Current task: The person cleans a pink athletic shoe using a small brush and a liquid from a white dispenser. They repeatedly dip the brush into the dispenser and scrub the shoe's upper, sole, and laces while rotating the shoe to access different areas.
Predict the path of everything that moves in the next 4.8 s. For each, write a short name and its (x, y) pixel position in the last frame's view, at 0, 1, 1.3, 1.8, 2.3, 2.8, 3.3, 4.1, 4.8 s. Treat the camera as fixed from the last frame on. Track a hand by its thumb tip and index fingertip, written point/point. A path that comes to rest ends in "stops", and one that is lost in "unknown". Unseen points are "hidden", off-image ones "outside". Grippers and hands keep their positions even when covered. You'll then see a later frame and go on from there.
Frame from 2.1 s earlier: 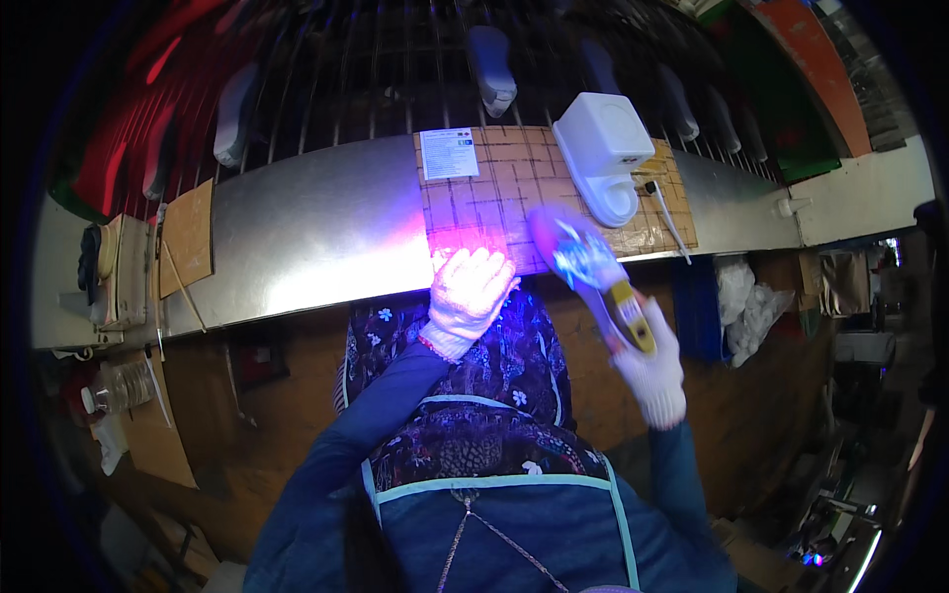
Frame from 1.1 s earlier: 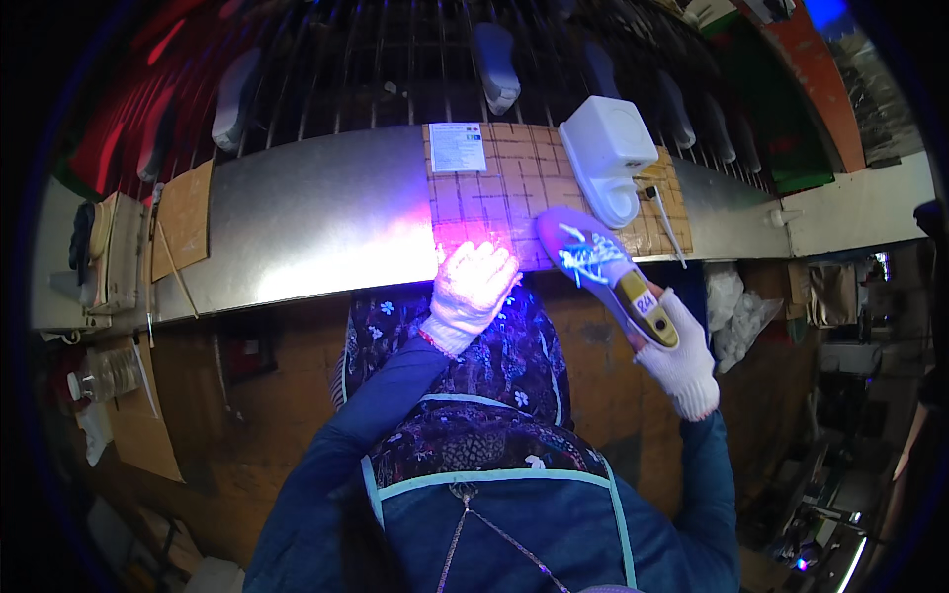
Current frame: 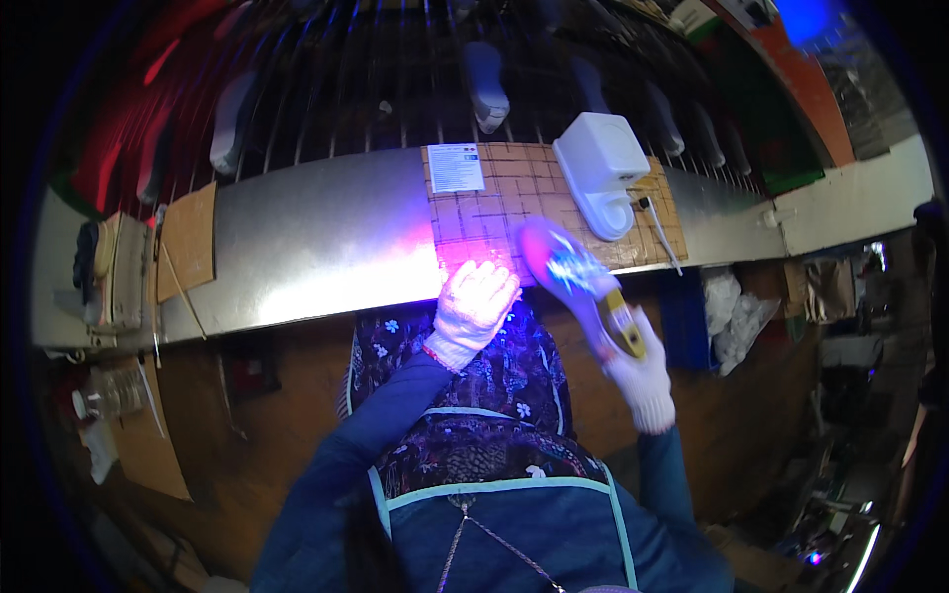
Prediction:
light knit sneaker on a yellow last: (581, 285) (590, 350) (623, 385) (618, 307) (516, 180) (409, 234) (412, 225) (415, 232) (437, 324)
white plastic liquid dispenser: (601, 169) (601, 169) (601, 169) (601, 169) (601, 169) (601, 169) (580, 176) (572, 163) (560, 166)
left hand: (514, 297)/(514, 280) (505, 299)/(509, 280) (550, 296)/(547, 250) (430, 155)/(396, 135) (464, 269)/(446, 230) (345, 233)/(438, 217) (370, 212)/(442, 210) (333, 223)/(378, 198) (380, 308)/(418, 314)
right hand: (596, 342)/(609, 309) (591, 411)/(620, 377) (646, 428)/(651, 405) (639, 369)/(639, 345) (517, 228)/(542, 207) (554, 288)/(568, 239) (578, 170)/(610, 130) (525, 267)/(534, 236) (532, 181)/(570, 150)

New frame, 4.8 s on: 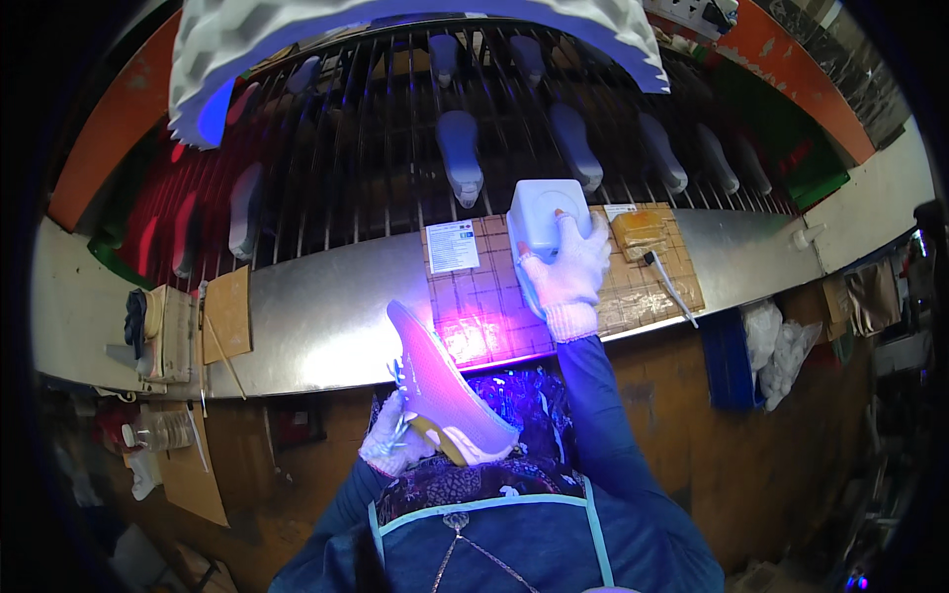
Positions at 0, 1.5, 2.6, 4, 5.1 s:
light knit sneaker on a yellow last: (445, 393) (254, 321) (289, 328) (418, 287) (441, 272)
small brush with a pink and white handle: hidden (595, 287) (579, 297) (488, 303) (516, 212)
left hand: (390, 381)/(430, 383) (215, 394)/(228, 312) (342, 323)/(325, 297) (405, 291)/(395, 271) (420, 283)/(427, 262)
right hand: (524, 253)/(559, 216) (615, 295)/(615, 295) (593, 315)/(596, 307) (489, 316)/(491, 299) (539, 232)/(534, 206)

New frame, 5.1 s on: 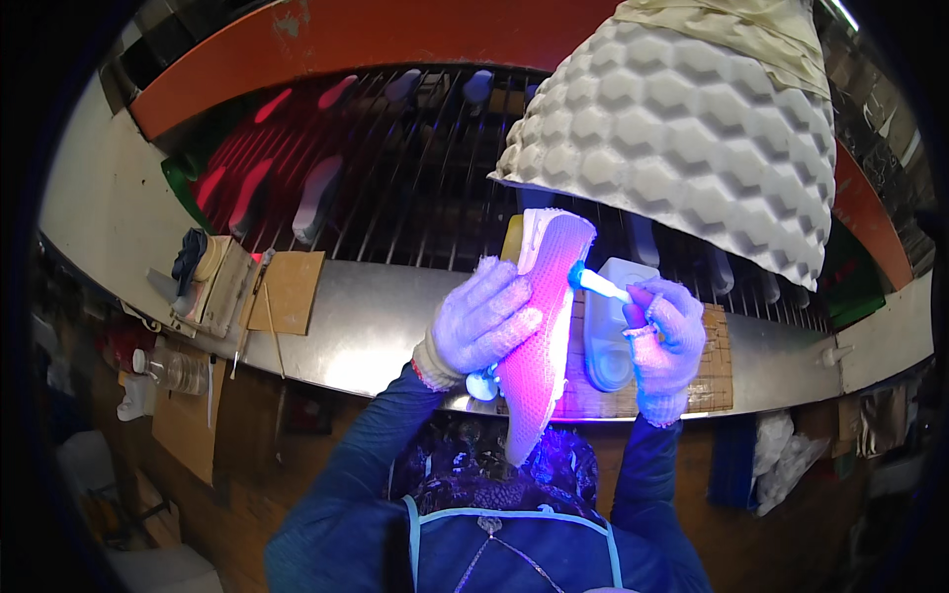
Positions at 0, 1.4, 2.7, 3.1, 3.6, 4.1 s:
light knit sneaker on a yellow last: (540, 326) (532, 308) (526, 301) (506, 279) (505, 283) (507, 274)
small brush with a pink and white handle: (615, 292) (599, 295) (594, 298) (586, 365) (580, 336) (582, 339)
left hand: (514, 330)/(534, 315) (509, 301)/(528, 282) (509, 268)/(498, 241) (493, 264)/(496, 238) (495, 271)/(502, 247) (493, 263)/(501, 235)
right hand: (628, 314)/(633, 292) (626, 321)/(622, 291) (596, 315)/(595, 304) (587, 385)/(588, 374) (592, 351)/(593, 341) (596, 366)/(600, 353)

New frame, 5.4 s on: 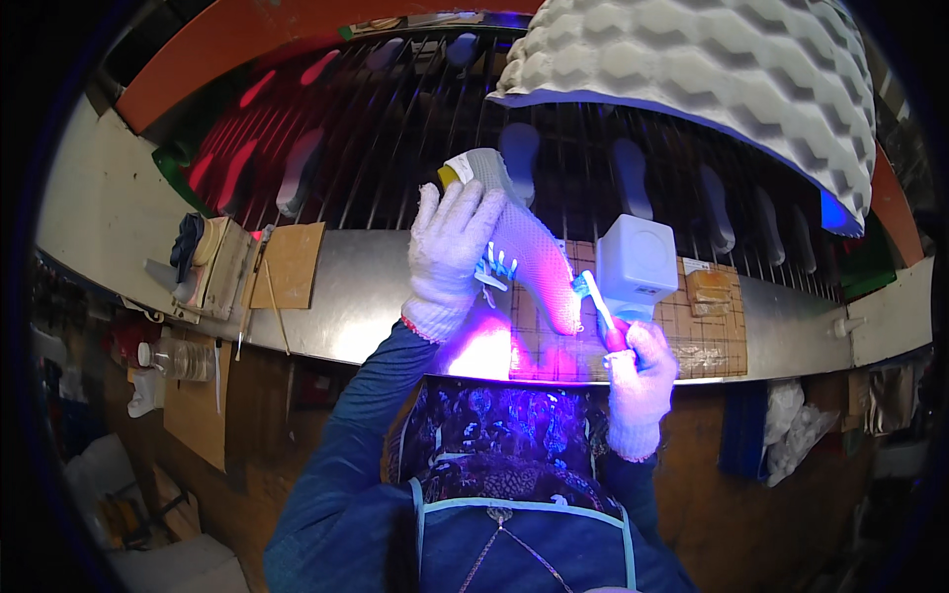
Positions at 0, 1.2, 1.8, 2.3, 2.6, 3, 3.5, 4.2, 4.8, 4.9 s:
light knit sneaker on a yellow last: (519, 245) (514, 232) (512, 234) (528, 239) (538, 262) (532, 310) (479, 321) (537, 317) (529, 317) (529, 317)
small brush with a pink and white handle: (605, 316) (602, 293) (607, 272) (607, 251) (605, 252) (626, 330) (645, 334) (642, 323) (598, 303) (600, 290)
left hand: (492, 222)/(497, 191) (477, 222)/(487, 183) (493, 270)/(485, 204) (510, 303)/(494, 245) (526, 332)/(516, 288) (511, 375)/(534, 313) (464, 310)/(493, 300) (495, 271)/(525, 274) (505, 311)/(501, 271) (509, 315)/(502, 274)
right hand: (609, 342)/(611, 332) (613, 318)/(618, 313) (616, 294)/(623, 290) (613, 273)/(619, 260) (610, 272)/(616, 262) (628, 344)/(633, 338) (653, 356)/(656, 349) (645, 342)/(648, 338) (598, 323)/(610, 314) (602, 311)/(614, 302)

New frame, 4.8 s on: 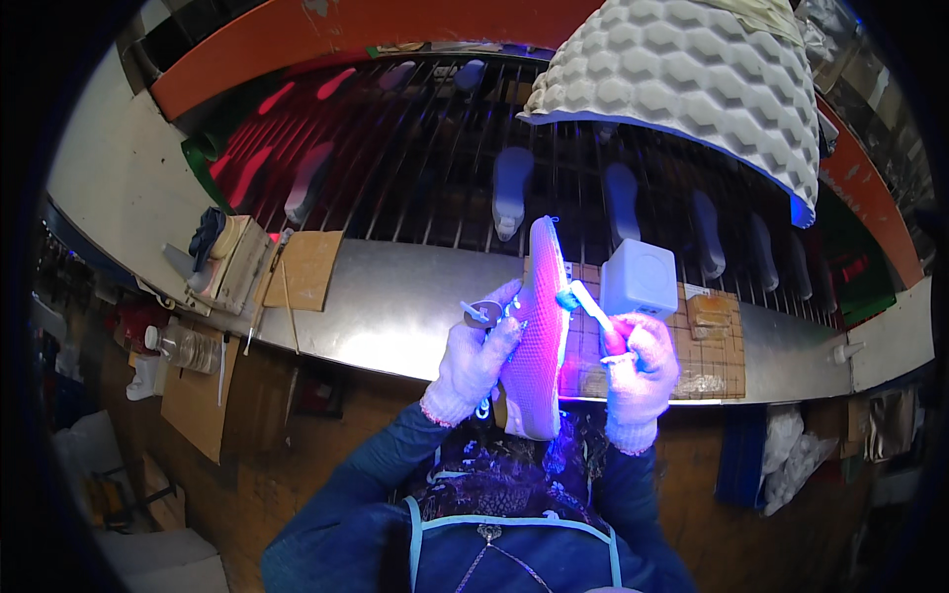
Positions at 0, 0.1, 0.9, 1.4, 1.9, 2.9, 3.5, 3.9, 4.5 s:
light knit sneaker on a yellow last: (537, 329) (537, 329) (565, 327) (565, 319) (554, 315) (557, 324) (554, 321) (544, 321) (536, 319)
small brush with a pink and white handle: (602, 319) (604, 306) (641, 297) (636, 303) (619, 331) (625, 327) (613, 351) (612, 377) (610, 368)
left hand: (515, 320)/(512, 286) (519, 324)/(513, 288) (549, 314)/(555, 278) (548, 277)/(564, 262) (529, 263)/(553, 261) (542, 279)/(558, 269) (521, 264)/(555, 269) (527, 286)/(532, 263) (528, 293)/(517, 263)
right hand: (602, 338)/(614, 329) (606, 326)/(617, 317) (646, 323)/(653, 306) (642, 326)/(650, 312) (628, 348)/(636, 336) (640, 344)/(647, 332) (619, 359)/(625, 346) (614, 391)/(613, 384) (616, 387)/(633, 394)

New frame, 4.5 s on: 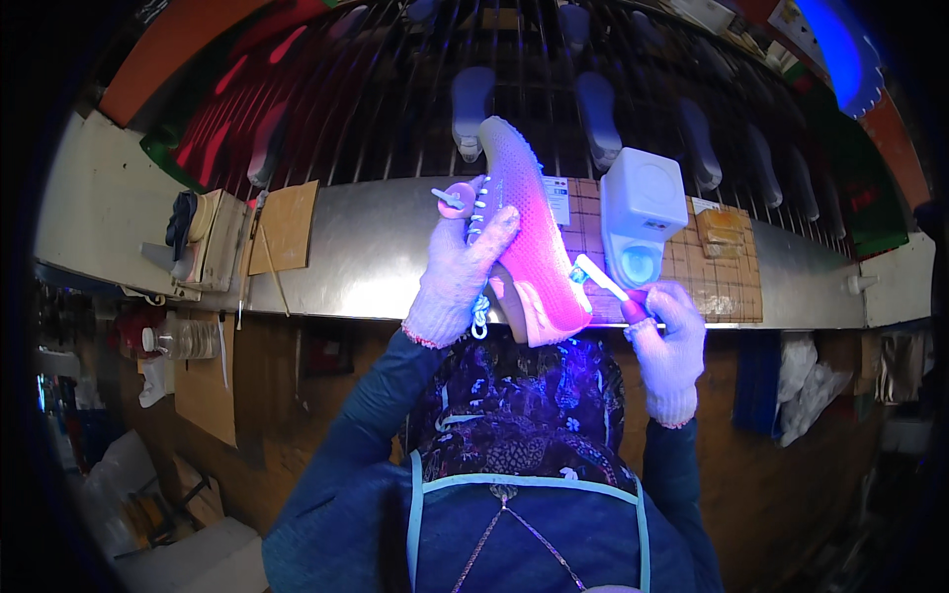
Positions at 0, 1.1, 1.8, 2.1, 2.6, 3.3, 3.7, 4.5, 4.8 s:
light knit sneaker on a yellow last: (526, 240) (532, 199) (537, 207) (540, 211) (536, 212) (554, 209) (566, 269) (564, 325) (566, 332)
small brush with a pink and white handle: (615, 291) (639, 269) (644, 253) (649, 244) (643, 236) (650, 218) (642, 222) (617, 257) (613, 287)
left hand: (513, 212)/(500, 181) (513, 161)/(512, 149) (502, 163)/(516, 173) (500, 175)/(521, 184) (495, 177)/(516, 190) (518, 178)/(553, 208) (545, 270)/(573, 314) (556, 332)/(573, 362) (556, 331)/(578, 357)
right hand: (624, 312)/(643, 319) (648, 286)/(655, 274) (662, 269)/(671, 260) (669, 268)/(676, 261) (655, 255)/(667, 249) (662, 235)/(673, 221) (656, 234)/(661, 216) (641, 269)/(645, 263) (623, 301)/(625, 285)

